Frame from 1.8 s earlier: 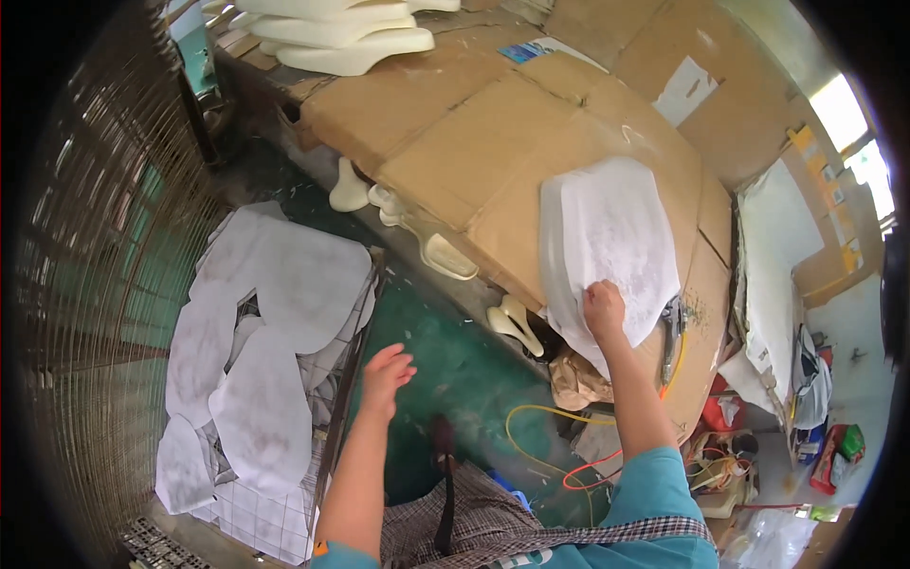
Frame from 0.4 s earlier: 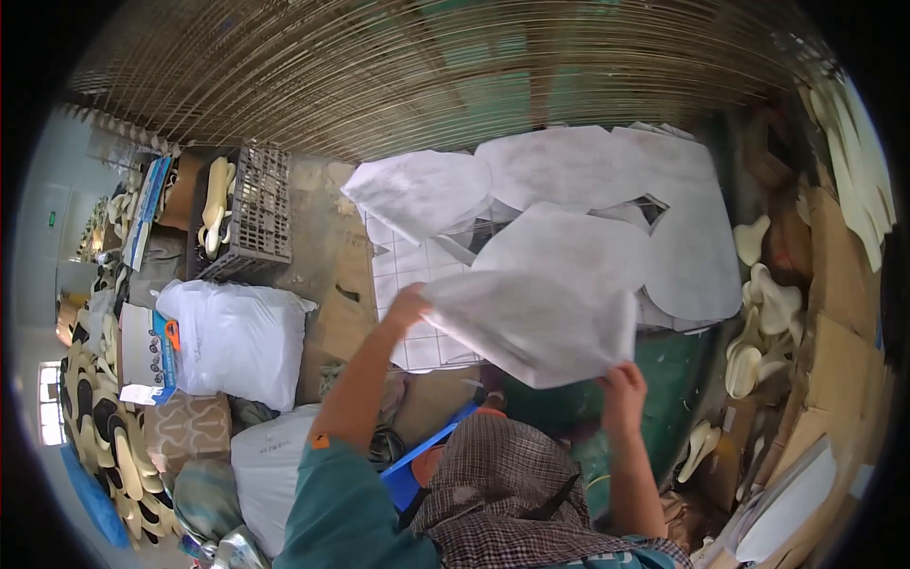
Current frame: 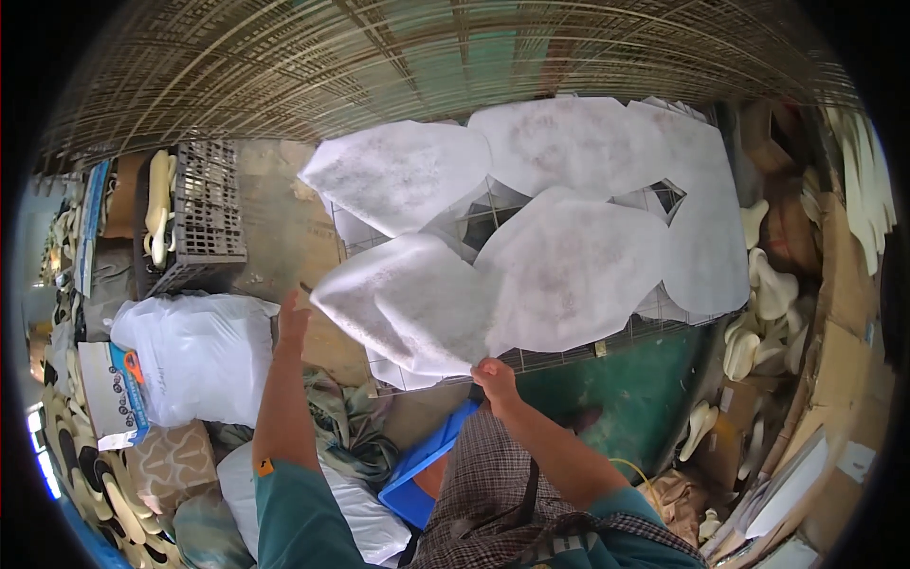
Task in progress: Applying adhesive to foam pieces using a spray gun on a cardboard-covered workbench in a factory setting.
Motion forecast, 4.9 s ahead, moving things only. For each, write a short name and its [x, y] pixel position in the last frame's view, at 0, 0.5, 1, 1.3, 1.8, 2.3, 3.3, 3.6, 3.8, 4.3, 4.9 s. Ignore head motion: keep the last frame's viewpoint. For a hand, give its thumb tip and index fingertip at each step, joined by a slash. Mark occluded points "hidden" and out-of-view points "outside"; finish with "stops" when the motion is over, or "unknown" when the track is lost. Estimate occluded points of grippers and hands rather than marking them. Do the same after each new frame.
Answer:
white foam sheet: [405, 303] [421, 306] [417, 303] [432, 307] [444, 326] [444, 326] [444, 326] [444, 326] [444, 326] [444, 326] hidden
metal spray gun with hoses: [748, 548] [748, 548] [748, 548] [748, 548] [748, 548] [748, 548] [748, 548] [748, 548] [747, 543] outside hidden
hinged wire grid shelf: hidden hidden hidden hidden [716, 89] [690, 260] [668, 290] [774, 356] stops
left hand: [312, 311]/[303, 291] [411, 332]/[407, 313] [414, 341]/[411, 326] [416, 300]/[415, 289] outside [429, 310]/[446, 294] [549, 331]/[546, 322] [713, 339]/[704, 322] [729, 401]/[725, 386] [685, 407]/[681, 404] [706, 428]/[705, 425]
right hand: [475, 372]/[478, 373] [505, 340]/[515, 338] [490, 339]/[489, 340] [523, 358]/[522, 358] [660, 423]/[660, 416] [730, 500]/[733, 495] [726, 513]/[729, 508] [728, 546]/[736, 552] [731, 542]/[737, 549] outside outside

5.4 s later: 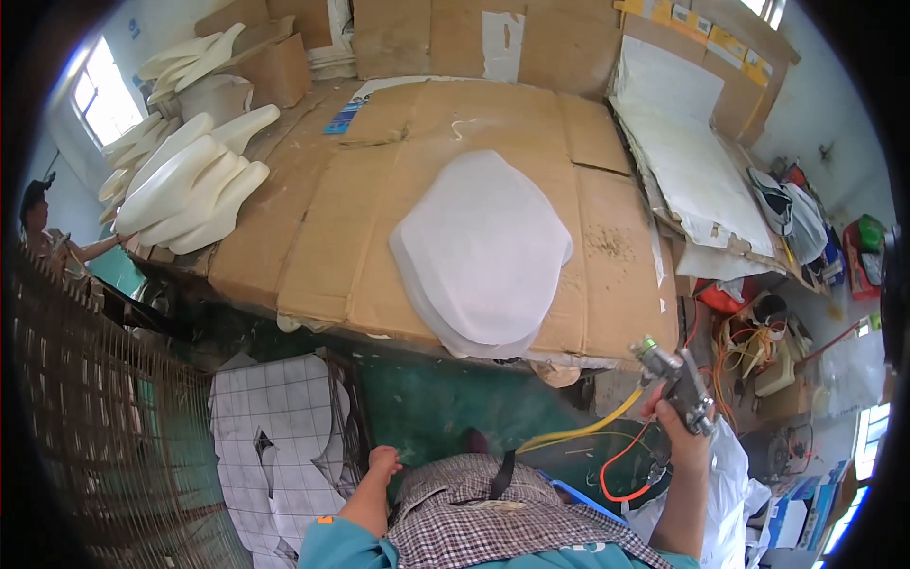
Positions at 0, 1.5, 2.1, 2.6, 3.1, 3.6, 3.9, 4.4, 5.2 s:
white foam sheet: [485, 248] [485, 248] [485, 247] [484, 246] [485, 228] [298, 353] [266, 369] [310, 377] [296, 373]
metal spray gun with hoses: [681, 384] [680, 405] [682, 419] [688, 386] [688, 376] [682, 384] [676, 429] [674, 415] [685, 416]
left hand: [395, 452]/[396, 451] [417, 379]/[417, 373] [449, 315]/[433, 305] [445, 306]/[442, 307] [436, 253]/[434, 236] [209, 322]/[222, 289] [207, 362]/[220, 323] [227, 357]/[237, 326] [237, 360]/[236, 339]
right hand: [659, 409]/[672, 368] [661, 421]/[670, 383] [667, 438]/[674, 399] [669, 405]/[676, 376] [678, 397]/[668, 389] [663, 407]/[669, 382] [663, 447]/[670, 413] [658, 433]/[661, 412] [667, 432]/[674, 409]

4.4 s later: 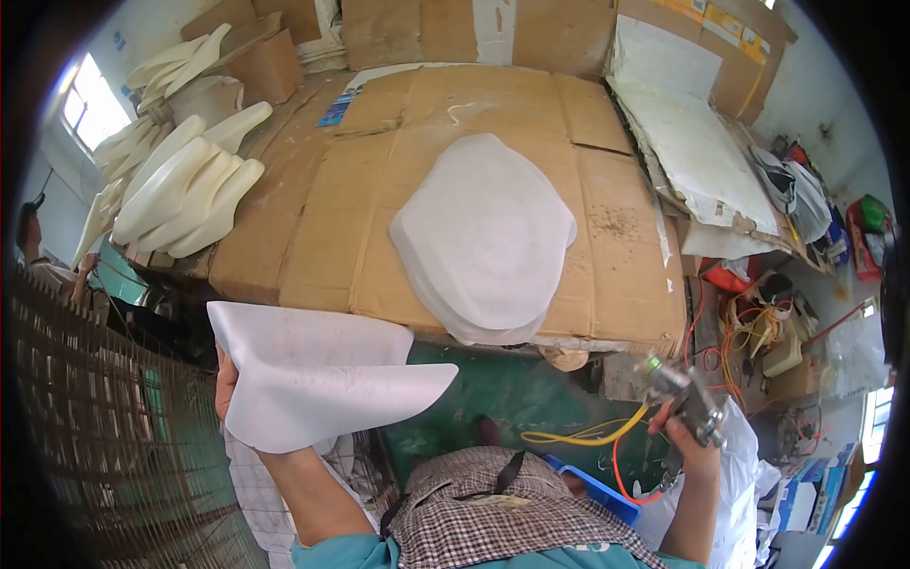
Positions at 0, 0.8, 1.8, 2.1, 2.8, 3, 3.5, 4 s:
white foam sheet: [313, 376] [298, 373] [300, 380] [305, 384] [306, 395] [306, 398] [302, 421] [246, 394]
metal spray gun with hoses: [688, 400] [699, 401] [678, 395] [698, 360] [681, 319] [625, 250] [579, 259] [579, 259]
left hand: [228, 360]/[236, 328] [237, 363]/[236, 341] [239, 361]/[239, 326] [239, 366]/[239, 330] [227, 386]/[241, 354] [233, 392]/[240, 372] [238, 431]/[227, 414] [199, 436]/[196, 427]
right hand: [672, 418]/[674, 397] [681, 417]/[687, 393] [660, 416]/[668, 373] [677, 381]/[683, 355] [665, 335]/[668, 322] [622, 263]/[626, 246] [390, 372]/[383, 389] [259, 343]/[258, 323]

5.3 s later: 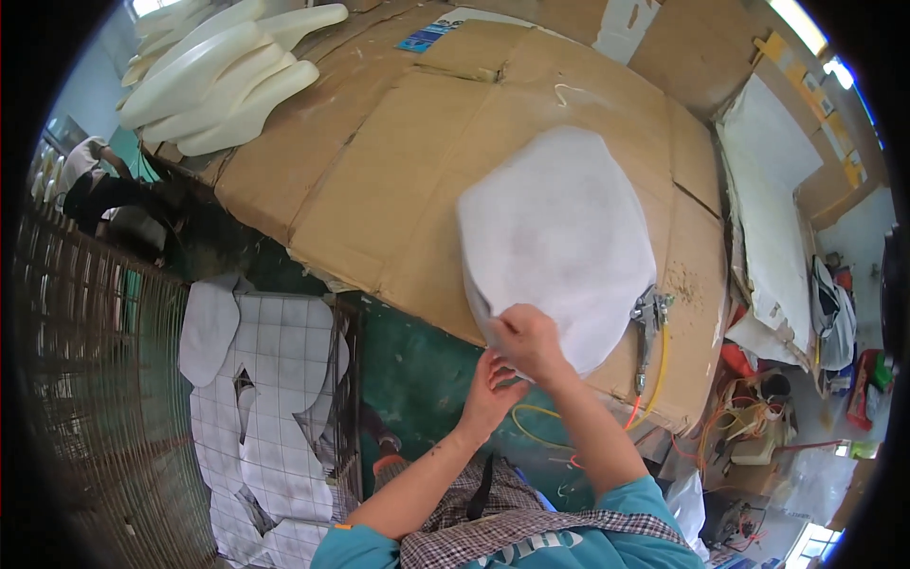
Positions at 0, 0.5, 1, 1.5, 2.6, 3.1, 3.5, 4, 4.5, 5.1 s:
white foam sheet: [557, 249] [520, 278] [480, 279] [265, 393] [278, 347] stops
white foam sheet: hidden hidden [539, 256] [539, 256] [539, 256] [560, 250] stops
metal spray gun with hoses: [648, 320] [648, 320] [648, 320] [648, 320] [646, 312] [701, 360] [727, 446] [725, 482] [725, 529] [733, 507]
left hand: [524, 387]/[505, 351] [450, 376]/[449, 375] [367, 384]/[373, 367] [226, 468]/[224, 456] [409, 375]/[415, 357] [577, 294]/[572, 261] [493, 271]/[471, 242] [371, 353]/[351, 334] [400, 358]/[385, 336] [474, 327]/[463, 305]
right hand: [497, 323]/[506, 325] [545, 271]/[561, 262] [602, 211]/[600, 214] [271, 277]/[271, 281] [634, 345]/[649, 321] [683, 377]/[698, 352] [711, 465]/[721, 421] [702, 505]/[722, 458] [701, 549]/[726, 507] [709, 523]/[733, 485]

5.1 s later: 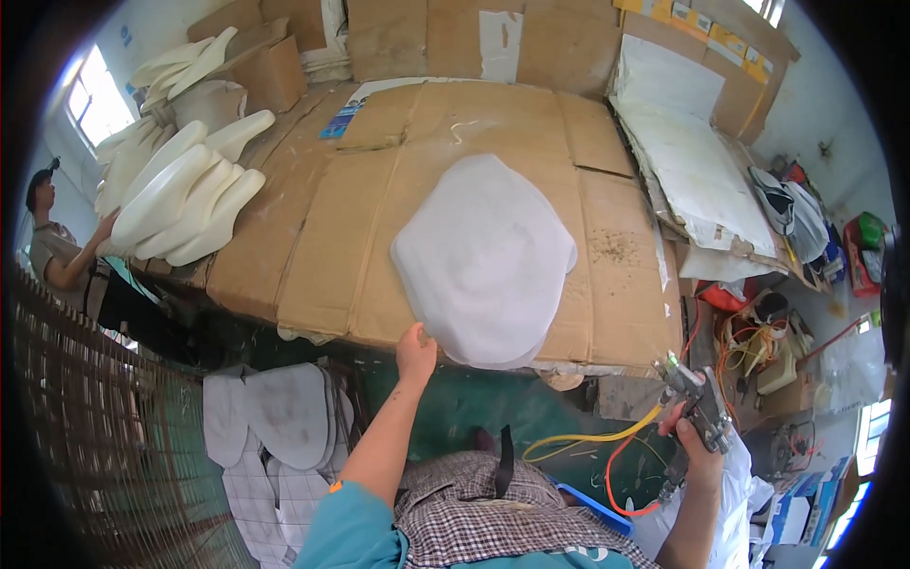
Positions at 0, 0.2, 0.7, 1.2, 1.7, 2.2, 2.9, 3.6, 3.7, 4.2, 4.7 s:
white foam sheet: [485, 259] [484, 259] [484, 260] [485, 260] [485, 258] [342, 322] [291, 404] [302, 385] [303, 389] [300, 393] [314, 384]
metal spray gun with hoses: [697, 401] [684, 426] [682, 432] [697, 406] [696, 427] [686, 428] [691, 406] [706, 457] [690, 470] [695, 401] [696, 440]
left hand: [432, 341]/[420, 327] [449, 333]/[433, 320] [463, 340]/[448, 346] [467, 332]/[461, 339] [476, 333]/[469, 327] [223, 320]/[237, 281] [239, 402]/[204, 376] [253, 395]/[217, 357] [252, 395]/[218, 359] [217, 380]/[233, 343] [229, 358]/[257, 327]
right hand: [677, 424]/[691, 383] [670, 451]/[679, 405] [670, 457]/[679, 408] [679, 436]/[689, 394] [681, 450]/[688, 410] [672, 451]/[676, 408] [680, 434]/[684, 400] [691, 485]/[708, 438] [680, 498]/[693, 448] [678, 425]/[682, 396] [682, 462]/[690, 416]

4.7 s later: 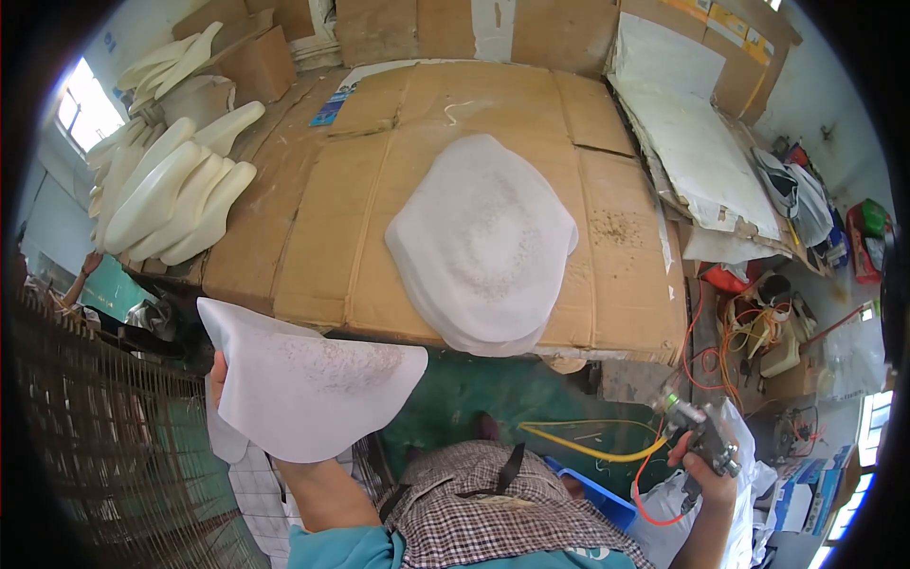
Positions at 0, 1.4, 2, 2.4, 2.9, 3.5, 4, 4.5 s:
white foam sheet: [310, 380] [358, 446] [273, 487] [260, 497] stops
white foam sheet: [483, 239] [483, 239] [483, 239] [483, 239] [486, 244] [483, 255] [434, 252] [351, 518]
metal spray gun with hoses: [702, 432] [583, 257] [583, 257] [583, 257] [583, 257] [583, 257] hidden hidden
left hand: [219, 362]/[246, 328] [264, 526]/[252, 505] outside/[242, 565] [288, 561]/[285, 561] [398, 417]/[399, 406] [460, 347]/[452, 337] [390, 357]/[377, 339] outside
right hand: [688, 457]/[697, 407] [397, 372]/[382, 376] [255, 464]/[247, 454] [323, 476]/[318, 468] [485, 322]/[490, 316] [527, 248]/[534, 236] [517, 184]/[515, 183] [304, 477]/[302, 476]

